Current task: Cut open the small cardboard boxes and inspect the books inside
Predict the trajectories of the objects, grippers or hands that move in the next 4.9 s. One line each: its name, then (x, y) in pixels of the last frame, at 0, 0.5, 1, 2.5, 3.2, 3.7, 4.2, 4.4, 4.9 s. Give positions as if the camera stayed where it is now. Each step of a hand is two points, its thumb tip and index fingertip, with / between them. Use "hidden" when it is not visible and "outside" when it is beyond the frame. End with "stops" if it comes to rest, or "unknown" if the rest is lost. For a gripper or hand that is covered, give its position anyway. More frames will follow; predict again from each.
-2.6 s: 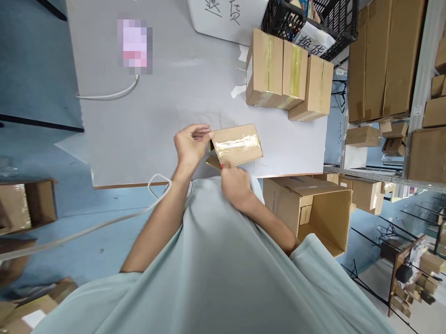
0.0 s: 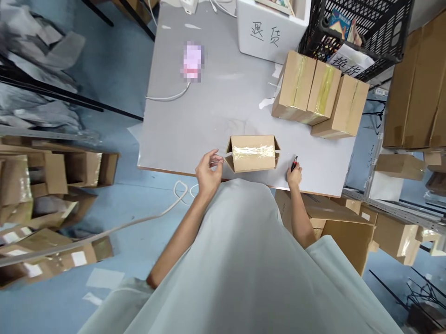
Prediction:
small cardboard box: (253, 153) (279, 154) (301, 163) (188, 140) (187, 131) (247, 149) (192, 178) stops
translucent white wrapping sleeve: hidden hidden (252, 147) (252, 147) (252, 147) (252, 147) (245, 154) stops
left hand: (220, 160)/(218, 150) (225, 164)/(227, 154) (240, 158)/(242, 159) (237, 170)/(244, 165) (217, 157)/(215, 143) (228, 160)/(221, 144) (241, 156)/(247, 150) stops
right hand: (291, 169)/(298, 164) (262, 157)/(264, 145) (293, 156)/(293, 150) (268, 128)/(268, 122) (276, 162)/(276, 153) (268, 164)/(271, 153) (252, 157)/(253, 148) (256, 158)/(256, 150) (248, 156)/(248, 149)

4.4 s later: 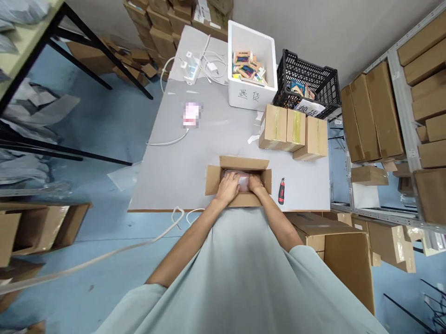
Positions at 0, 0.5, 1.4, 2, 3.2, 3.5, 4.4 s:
small pink-backed picture book: (241, 182) (240, 184) (247, 178) (250, 179) (209, 155) (230, 157) (264, 166)
translucent white wrapping sleeve: (241, 181) (240, 183) (247, 170) (257, 165) (252, 167) (230, 189) hidden
left hand: (238, 184)/(242, 177) (235, 186)/(243, 176) (246, 174)/(242, 170) (237, 168)/(232, 159) (197, 165)/(198, 169) (217, 167)/(218, 170) (250, 179)/(247, 162)
right hand: (250, 184)/(250, 178) (244, 183)/(243, 178) (262, 175)/(261, 177) (266, 171)/(266, 175) (259, 188)/(256, 193) (241, 191)/(237, 190) (272, 169)/(266, 165)

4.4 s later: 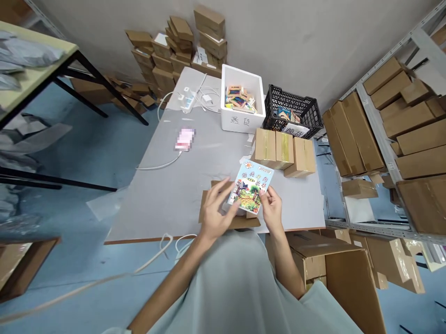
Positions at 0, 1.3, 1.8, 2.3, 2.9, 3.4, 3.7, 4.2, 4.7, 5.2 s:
small pink-backed picture book: (251, 186) (241, 189) (216, 185) (180, 193) (195, 181) (231, 191) (239, 184) (250, 186) (248, 125) (252, 97)
left hand: (239, 199)/(236, 183) (233, 210)/(238, 205) (190, 186)/(205, 184) (179, 206)/(184, 194) (159, 194)/(170, 188) (220, 215)/(222, 207) (219, 195)/(222, 188) (245, 189)/(241, 185) (245, 132)/(241, 126) (195, 191)/(190, 189)
right hand: (260, 189)/(255, 185) (227, 188)/(220, 193) (195, 199)/(203, 194) (130, 228)/(128, 227) (186, 200)/(189, 194) (213, 196)/(209, 196) (238, 194)/(243, 188) (262, 191)/(260, 190) (265, 132)/(261, 129) (264, 189)/(261, 189)

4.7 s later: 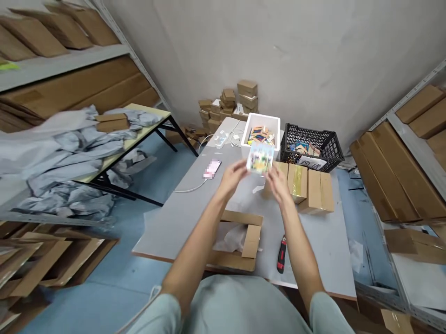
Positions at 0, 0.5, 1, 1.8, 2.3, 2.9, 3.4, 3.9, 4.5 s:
small cardboard box: (233, 241) (233, 241) (216, 242) outside outside hidden outside outside outside
small pink-backed picture book: (260, 159) (270, 134) stops
left hand: (248, 167)/(248, 160) (203, 218)/(201, 215) (198, 246)/(198, 243) outside unknown
right hand: (268, 167)/(268, 163) (269, 225)/(270, 224) (236, 254)/(243, 242) outside/(1, 319) outside unknown

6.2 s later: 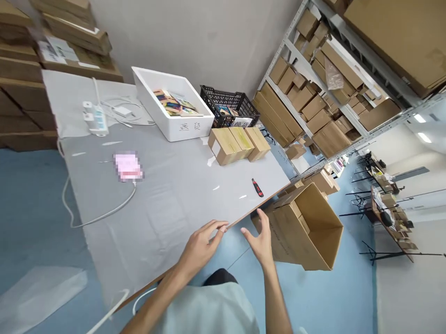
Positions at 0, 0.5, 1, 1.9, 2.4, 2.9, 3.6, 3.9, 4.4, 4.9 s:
taped cardboard box with white label: (257, 143) (257, 143) (253, 142) (240, 167) (228, 190) (220, 200) (221, 191) (219, 188) (215, 183) (219, 184)
left hand: (224, 227)/(229, 227) (251, 169)/(253, 171) (267, 157)/(267, 160) (253, 171)/(252, 172) (207, 189)/(202, 186) unknown
right hand: (243, 228)/(256, 210) (261, 168)/(272, 161) (250, 150)/(262, 145) unknown

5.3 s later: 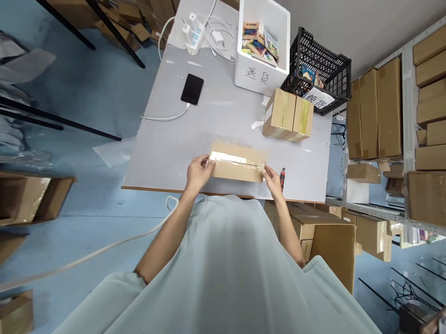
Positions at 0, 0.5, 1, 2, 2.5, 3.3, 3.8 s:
taped cardboard box with white label: (238, 161) (236, 162) (237, 157) (234, 158) (237, 155) (238, 155) (254, 155)
left hand: (212, 160)/(211, 155) (201, 167)/(206, 164) (212, 168)/(210, 161) (201, 163)/(209, 168) (190, 149)/(205, 150) (213, 157)/(213, 149) (273, 174)/(272, 159)
right hand: (263, 169)/(263, 164) (260, 178)/(259, 173) (259, 175)/(260, 167) (260, 175)/(256, 176) (270, 169)/(266, 164) (261, 168)/(261, 162) (281, 166)/(277, 165)

